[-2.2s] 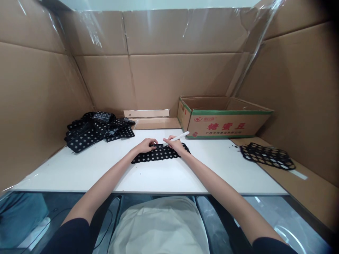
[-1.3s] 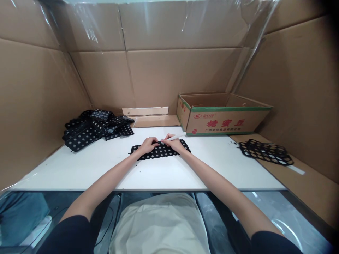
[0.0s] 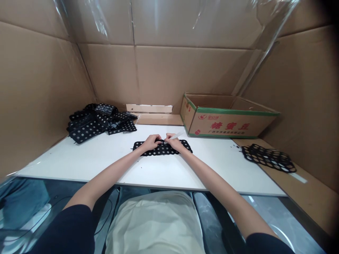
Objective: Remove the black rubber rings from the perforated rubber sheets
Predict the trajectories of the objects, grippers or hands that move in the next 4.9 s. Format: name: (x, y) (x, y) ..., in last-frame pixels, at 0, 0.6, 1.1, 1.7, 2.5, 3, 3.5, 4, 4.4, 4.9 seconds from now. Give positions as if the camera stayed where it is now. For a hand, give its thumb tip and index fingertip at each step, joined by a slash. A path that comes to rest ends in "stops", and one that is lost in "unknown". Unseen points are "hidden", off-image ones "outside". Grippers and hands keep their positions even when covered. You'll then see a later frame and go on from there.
black perforated rubber sheet: (163, 147) (157, 150) (156, 150) (157, 150) (158, 149) (158, 150) (158, 149) (158, 149) (156, 149) (153, 149)
white pen-shaped tool: (174, 136) (179, 134) (178, 135) (178, 136) (177, 136) (174, 138) (173, 136) (174, 136) (182, 134) (179, 135)

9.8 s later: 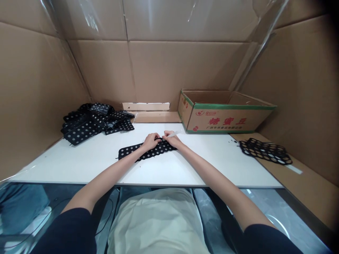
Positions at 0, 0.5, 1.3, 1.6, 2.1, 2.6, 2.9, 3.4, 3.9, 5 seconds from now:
white pen-shaped tool: (171, 135) (172, 135) (174, 133) (182, 131) (180, 131) (179, 131) (177, 134) (176, 134) (173, 137) (172, 135)
left hand: (160, 140)/(160, 140) (160, 140)/(160, 140) (161, 140)/(160, 140) (161, 143)/(159, 140) (153, 145)/(152, 143) (162, 139)/(161, 139) stops
right hand: (163, 137)/(168, 138) (164, 138)/(168, 139) (163, 137)/(169, 138) (168, 131)/(174, 135) (166, 132)/(172, 135) (166, 132)/(171, 136) (164, 136)/(167, 137) stops

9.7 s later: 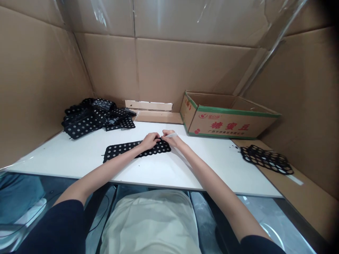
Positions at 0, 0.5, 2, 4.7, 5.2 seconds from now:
white pen-shaped tool: (169, 135) (171, 137) (178, 135) (215, 212) (210, 205)
left hand: (159, 139)/(160, 140) (160, 139)/(160, 140) (160, 139)/(159, 139) (180, 193)/(190, 188) (184, 195)/(190, 192)
right hand: (163, 137)/(166, 138) (164, 138)/(167, 139) (165, 135)/(171, 137) (189, 220)/(183, 207) (197, 198)/(188, 193)

